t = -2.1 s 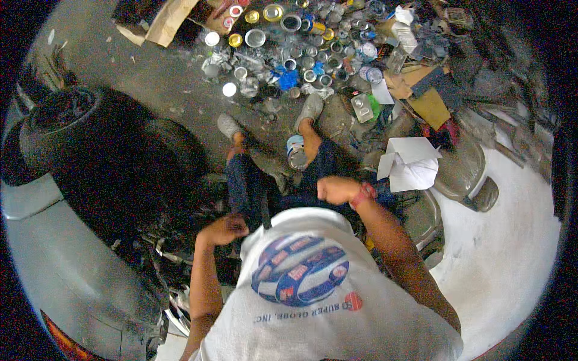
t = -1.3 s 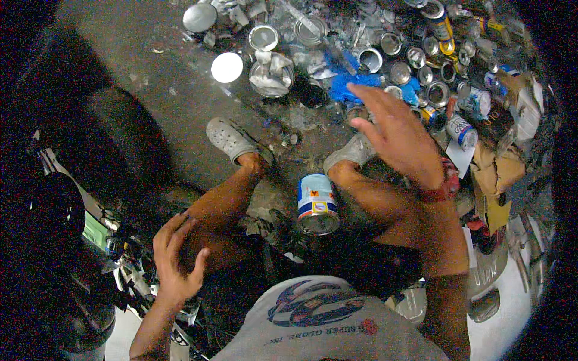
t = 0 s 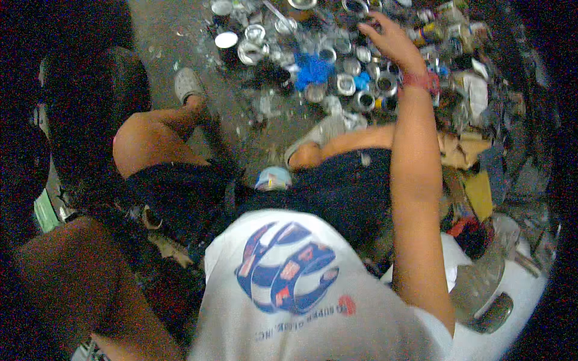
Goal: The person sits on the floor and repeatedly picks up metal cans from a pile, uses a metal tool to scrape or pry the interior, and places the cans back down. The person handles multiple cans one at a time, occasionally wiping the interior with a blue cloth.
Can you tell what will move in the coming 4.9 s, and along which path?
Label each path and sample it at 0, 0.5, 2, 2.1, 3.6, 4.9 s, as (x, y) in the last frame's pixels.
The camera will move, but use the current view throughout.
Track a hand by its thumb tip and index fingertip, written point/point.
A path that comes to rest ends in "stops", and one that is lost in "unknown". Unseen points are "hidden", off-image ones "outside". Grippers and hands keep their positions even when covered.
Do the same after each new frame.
open ribbed silver can: (364, 100) (364, 100) (361, 122) (358, 120) (274, 104) (288, 113)
left hand: (348, 268)/(459, 201) outside (226, 73)/(232, 48) (226, 73)/(232, 47) (214, 57)/(212, 32) (206, 59)/(205, 38)
right hand: (366, 30)/(373, 17) (368, 43)/(375, 37) (349, 114)/(371, 122) (348, 114)/(370, 122) (269, 119)/(285, 91) (286, 126)/(302, 106)

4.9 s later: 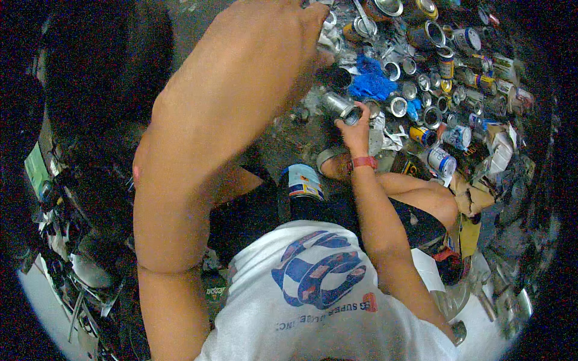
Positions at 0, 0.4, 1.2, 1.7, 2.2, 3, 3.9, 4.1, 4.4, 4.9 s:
open ribbed silver can: (341, 107) (343, 110) (323, 106) (328, 102) stops
silver can with grey residue: (315, 14) (315, 14) (315, 14) (311, 18) (309, 8) (345, 73) (381, 105) (482, 148) (474, 180) (456, 148)
left hand: (311, 55)/(309, 18) (320, 54)/(317, 21) (308, 46)/(297, 8) (301, 96)/(318, 46) (307, 101)/(319, 49) (316, 87)/(342, 32) (279, 85)/(312, 32) (272, 76)/(302, 24) (194, 19)/outside (195, 199)/(155, 168)
right hand: (335, 119)/(355, 101) (343, 138)/(366, 108) (323, 118)/(328, 92) (306, 18)/(321, 6) (303, 14)/(310, 0) (334, 91)/(392, 60) (373, 112)/(418, 98) (469, 158)/(508, 158) (470, 177)/(490, 183) (452, 143)/(465, 145)

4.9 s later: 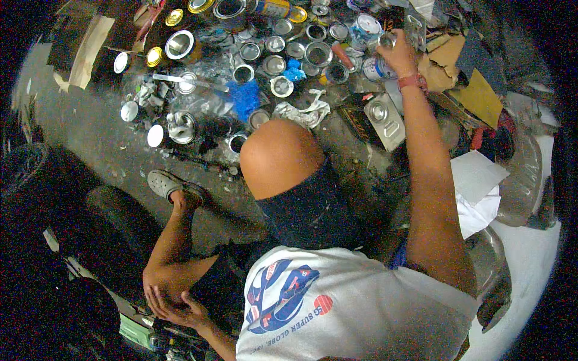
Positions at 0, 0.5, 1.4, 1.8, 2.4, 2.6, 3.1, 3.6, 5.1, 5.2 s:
silver can with grey residue: (387, 42) (375, 21) stops
silver can with white-coated rim: (282, 87) (282, 87) (281, 89) (296, 101) (267, 99) (224, 190) (265, 182) (261, 169) (256, 171) (256, 171)
long metal scraper tool: (193, 83) (193, 83) (193, 83) (193, 83) (193, 83) (193, 83) (190, 75) (228, 69) (243, 147) (246, 156)
left hand: (179, 291)/(152, 286) (168, 288)/(146, 288) (163, 278)/(142, 277) (166, 277)/(143, 277) (237, 211)/(200, 185) (256, 194)/(210, 174) (270, 196)/(253, 169) (263, 177)/(256, 158) (254, 152)/(237, 135) (254, 152)/(236, 135)
right hand: (375, 45)/(389, 31) (368, 25)/(380, 15) (285, 103)/(277, 78) (297, 114)/(289, 90) (291, 113)/(257, 75) (243, 192)/(216, 154) (210, 94)/(218, 82) (253, 55)/(247, 59) (251, 152)/(249, 146) (251, 155)/(247, 149)

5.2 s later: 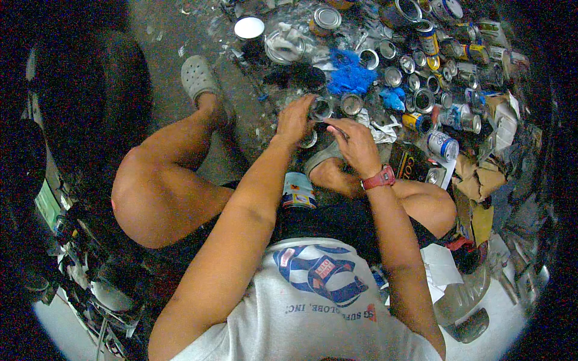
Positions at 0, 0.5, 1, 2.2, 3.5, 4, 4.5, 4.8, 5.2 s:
open ribbed silver can: (320, 108) (319, 109) (317, 115) (334, 119) (324, 107) (320, 105) stops
silver can with white-coated rim: (308, 139) (308, 139) (308, 139) (308, 139) (308, 139) (306, 135) (303, 130) (304, 134) (301, 129)
long metal scraper tool: (332, 126) (336, 133) (335, 143) (372, 142) (380, 128) (365, 119) (356, 112) (358, 113) (355, 127)
left hand: (313, 122)/(313, 95) (309, 121)/(313, 94) (307, 126)/(308, 96) (321, 129)/(325, 97) (327, 121)/(317, 91) (320, 121)/(311, 93) (310, 135)/(298, 104) (299, 148)/(305, 118) (299, 141)/(297, 112)
right hand: (332, 127)/(330, 119) (331, 134)/(328, 124) (334, 141)/(331, 133) (376, 133)/(364, 127) (431, 149)/(418, 139) (412, 133)/(400, 128) (383, 115)/(372, 113) (380, 113)/(369, 111) (355, 129)/(353, 120)

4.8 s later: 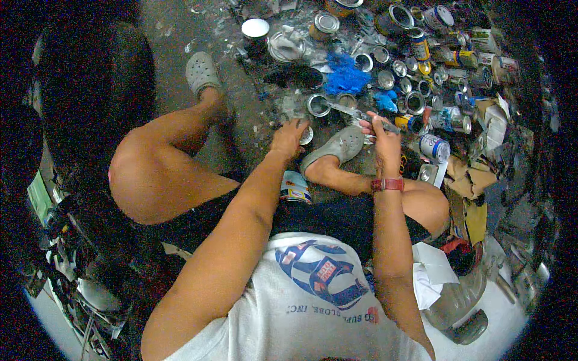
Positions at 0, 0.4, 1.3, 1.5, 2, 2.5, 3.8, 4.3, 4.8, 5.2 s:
silver can with white-coated rim: (305, 135) (304, 130) (289, 105) (280, 72) (264, 40) (287, 75) (324, 122) (326, 118) (328, 119) (320, 95)
long metal scraper tool: (356, 114) (351, 122) (362, 81) (361, 67) (342, 71) (333, 86) hidden hidden hidden hidden
left hand: (301, 149)/(306, 121) (300, 142)/(299, 114) (283, 100)/(288, 34) (283, 82)/(282, 23) (284, 64)/(272, 7) (295, 88)/(289, 26) (314, 126)/(325, 65) (312, 121)/(328, 70) (314, 125)/(330, 72) (326, 105)/(309, 53)
right hand: (376, 114)/(366, 113) (354, 128)/(352, 120) (394, 69)/(380, 73) (403, 38)/(385, 43) (336, 24)/(334, 35) (327, 73)/(333, 74) (334, 90)/(343, 88) (340, 84)/(349, 86) (336, 86)/(343, 80) (351, 72)/(349, 76)

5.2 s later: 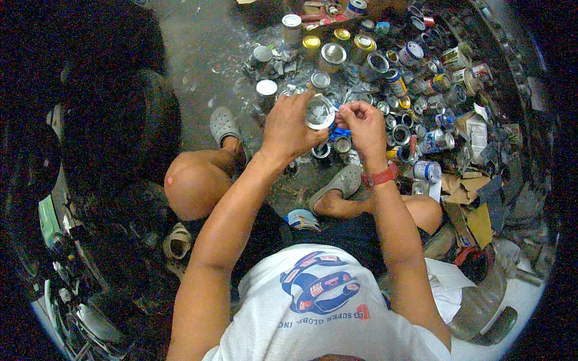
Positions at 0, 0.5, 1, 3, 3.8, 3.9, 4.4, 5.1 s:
silver can with white-coated rim: (319, 113) (317, 101) (331, 123) (343, 109) (320, 117) (318, 125) (318, 135) (316, 131)
strip of white masking tape: (335, 109) (342, 122) (356, 91) hidden (487, 134) (460, 137) (415, 150) (370, 160)
left hand: (325, 130)/(310, 94) (328, 116)/(302, 73) (332, 145)/(320, 80) (356, 131)/(320, 76) (331, 134)/(302, 84) (331, 141)/(298, 90) (329, 151)/(298, 100) (325, 148)/(298, 95)
right hand: (340, 106)/(340, 110) (355, 132)/(359, 134) (389, 68)/(393, 73) unknown

